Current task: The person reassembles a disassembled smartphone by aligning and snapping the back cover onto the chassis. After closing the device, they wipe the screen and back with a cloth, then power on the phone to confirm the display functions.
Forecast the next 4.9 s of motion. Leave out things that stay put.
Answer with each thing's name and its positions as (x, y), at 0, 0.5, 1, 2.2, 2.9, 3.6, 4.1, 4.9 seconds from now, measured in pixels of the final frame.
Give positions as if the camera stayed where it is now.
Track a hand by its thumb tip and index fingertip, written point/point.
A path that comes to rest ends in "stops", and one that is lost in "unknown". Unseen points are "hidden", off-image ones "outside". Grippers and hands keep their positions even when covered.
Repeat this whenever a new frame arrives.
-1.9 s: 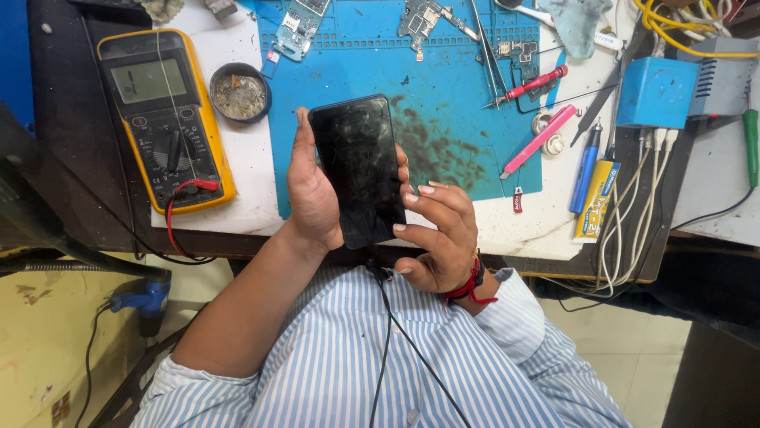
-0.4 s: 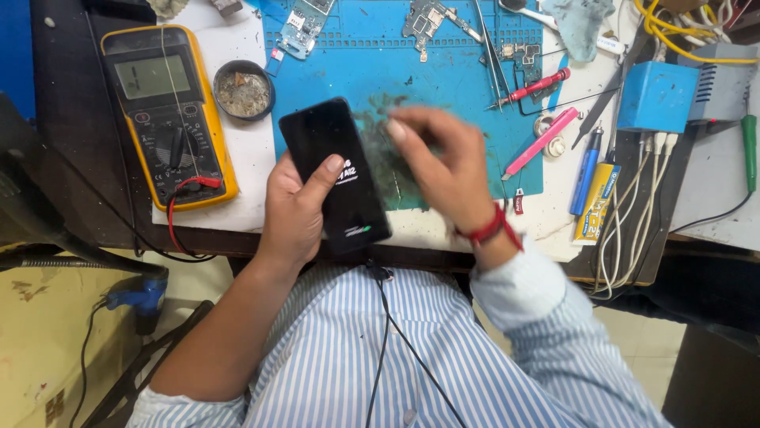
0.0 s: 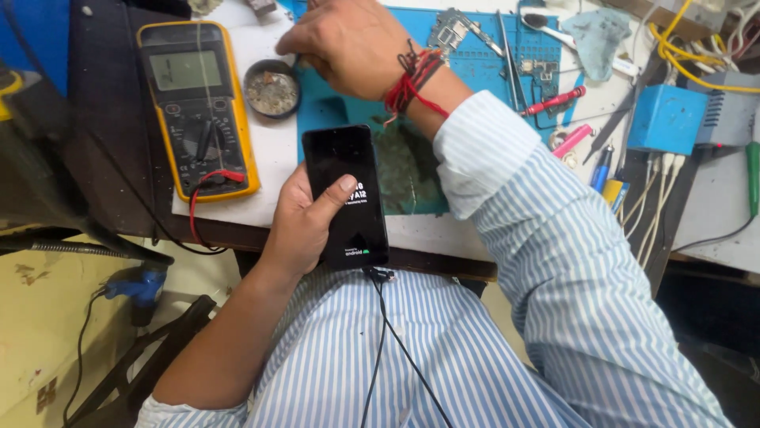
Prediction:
black Samsung smartphone: (346, 197) (345, 199) (412, 183) (411, 184) (426, 177) (424, 165) stops
small SIM card tray: (296, 64) (365, 103) (439, 144) hidden hidden hidden hidden hidden
pale blue cleaning cloth: (596, 42) (596, 42) (596, 42) (596, 42) (596, 42) (602, 51) (605, 57) (451, 221)
left hand: (349, 179)/(352, 159) (355, 182)/(356, 157) (408, 205)/(397, 189) (400, 202)/(396, 188) (416, 199)/(414, 178) (412, 198)/(386, 118) (300, 160)/(293, 140) (427, 209)/(433, 189)
right hand: (299, 58)/(269, 43) (317, 41)/(313, 31) (449, 153)/(447, 113) (451, 179)/(441, 168) (441, 182)/(452, 144) (608, 56)/(619, 50) (626, 48)/(635, 47) (464, 181)/(439, 206)

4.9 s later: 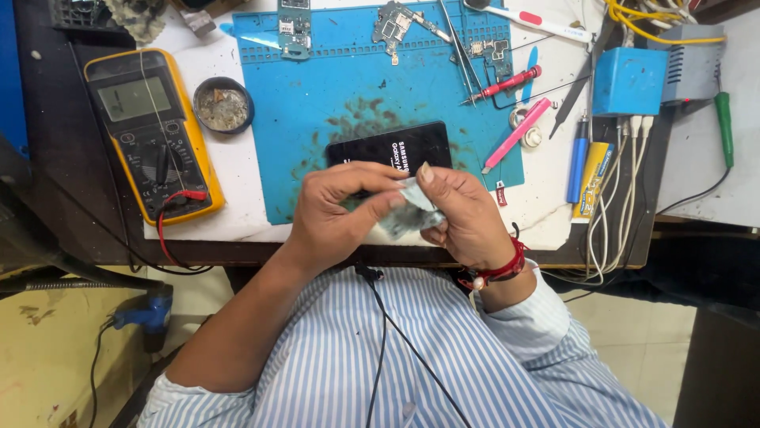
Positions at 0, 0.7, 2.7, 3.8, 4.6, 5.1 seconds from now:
pale blue cleaning cloth: (408, 210) (384, 230) (452, 62) hidden (428, 169) (371, 192)
left hand: (397, 202)/(400, 182) (402, 217)/(398, 207) unknown
right hand: (433, 169)/(413, 197) (396, 233)/(392, 193) (474, 87)/(456, 75) unknown

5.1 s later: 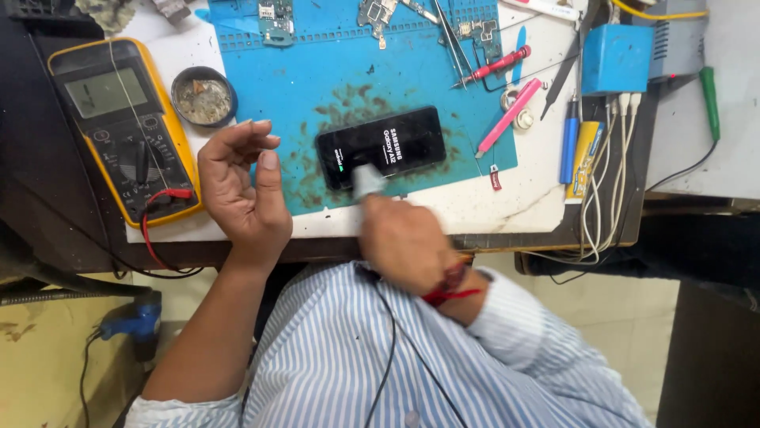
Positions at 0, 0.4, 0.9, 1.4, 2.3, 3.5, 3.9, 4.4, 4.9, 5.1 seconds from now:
pale blue cleaning cloth: (367, 181) (410, 178) (347, 187) (339, 152) (324, 151) (340, 150) (373, 131) (437, 127) (431, 117) (431, 117)
left hand: (268, 154)/(247, 132) (267, 155)/(245, 132) (267, 150)/(249, 130) (264, 148)/(248, 127) (271, 152)/(255, 134) (336, 205)/(309, 112) (339, 205)/(303, 109) (339, 205)/(309, 117) (335, 205)/(309, 123) (335, 204)/(310, 123)
right hand: (382, 215)/(386, 204) (391, 219)/(395, 204) (365, 229)/(367, 219) (334, 208)/(345, 197) (323, 211)/(336, 204) (356, 184)/(366, 177) (376, 173)/(385, 164) (406, 167)/(414, 160) (412, 162)/(423, 161) (413, 160)/(424, 153)

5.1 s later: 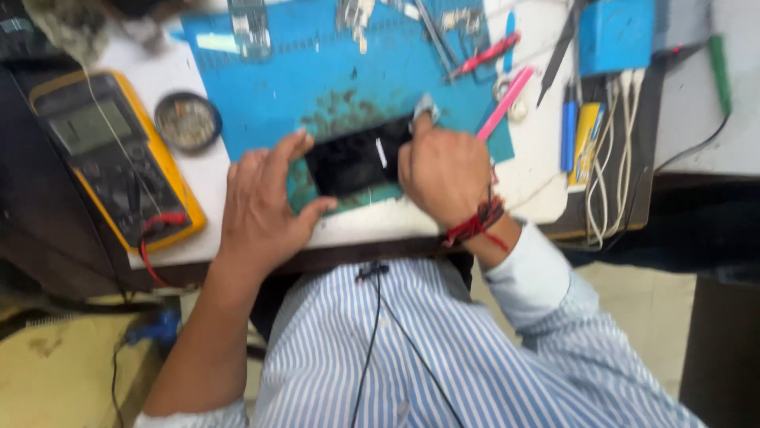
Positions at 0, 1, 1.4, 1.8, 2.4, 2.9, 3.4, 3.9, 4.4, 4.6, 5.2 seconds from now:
black Samsung smartphone: (368, 155) (372, 150) (372, 149) (374, 151) (376, 149) (376, 149) (376, 149) (376, 149) (367, 145) (361, 139) (357, 143)
pale blue cleaning cloth: (424, 111) (351, 133) (341, 134) (361, 133) (319, 148) (317, 163) (312, 147) (323, 182) (434, 165) (435, 155) (427, 138)
left hand: (333, 208)/(299, 131) (328, 207)/(302, 137) (329, 204)/(302, 136) (330, 208)/(298, 132) (326, 201)/(266, 117) (285, 212)/(258, 143) (256, 196)/(249, 168) (263, 187)/(255, 159) (342, 190)/(315, 121) (335, 187)/(295, 106) (344, 185)/(292, 105)
right hand: (409, 156)/(420, 148) (358, 173)/(366, 158) (354, 175)/(363, 152) (367, 174)/(374, 164) (326, 194)/(331, 170) (320, 202)/(324, 178) (319, 205)/(324, 186) (329, 222)/(332, 206) (430, 192)/(427, 168) (429, 187)/(429, 182) (420, 158)/(420, 152)

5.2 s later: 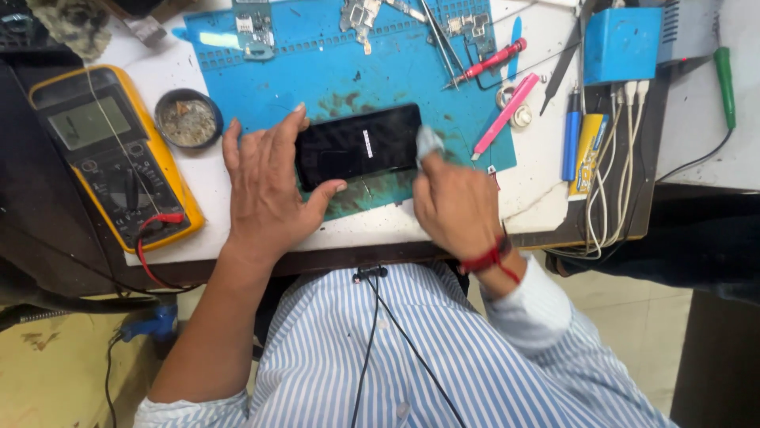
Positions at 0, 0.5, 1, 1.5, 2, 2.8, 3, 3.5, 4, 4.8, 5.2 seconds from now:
black Samsung smartphone: (359, 146) (355, 146) (359, 145) (354, 132) stops
pale blue cleaning cloth: (429, 143) (420, 106) (433, 150) (424, 120) (422, 137) (356, 175) (325, 187) (371, 214) (366, 220) (366, 240) (366, 205)
left hand: (344, 188)/(294, 107) (345, 187)/(301, 112) (346, 185)/(300, 114) (347, 179)/(295, 114) (348, 181)/(296, 123) (306, 178)/(285, 111) (296, 169)/(280, 108) (287, 172)/(315, 144) (308, 187)/(325, 197) (345, 242)/(337, 204) (334, 196)/(342, 195)
right hand: (421, 163)/(421, 156) (425, 145)/(426, 153) (423, 167)/(428, 174) (408, 154)/(424, 127) (400, 172)/(421, 139) (344, 214)/(352, 187) (322, 231)/(325, 203) (396, 210)/(349, 218) (395, 223)/(373, 215) (375, 245)/(358, 234) (395, 221)/(373, 203)

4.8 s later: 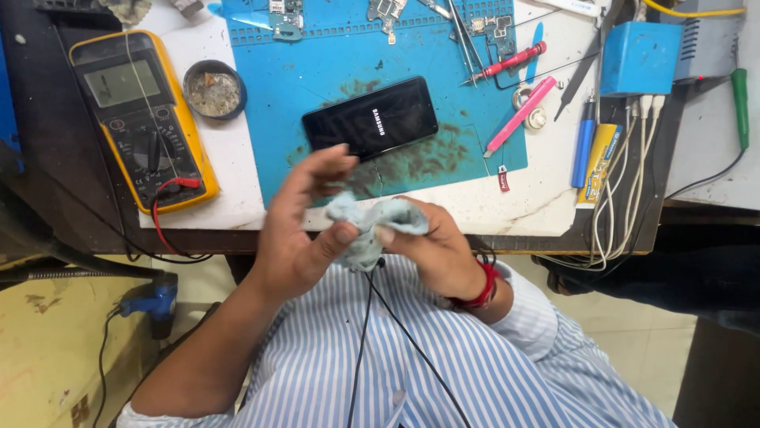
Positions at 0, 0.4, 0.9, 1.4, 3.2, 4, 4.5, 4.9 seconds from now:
pale blue cleaning cloth: (372, 226) (375, 193) (353, 207) (348, 214) (438, 20) (429, 97) (425, 133) (418, 125)
left hand: (352, 222)/(347, 186) (344, 180)/(353, 180) (344, 177)/(352, 169) (353, 188)/(361, 177) unknown
right hand: (380, 234)/(364, 221) (402, 212)/(381, 192) (373, 224)/(355, 201) (357, 220)/(335, 188) (455, 55)/(449, 45) unknown

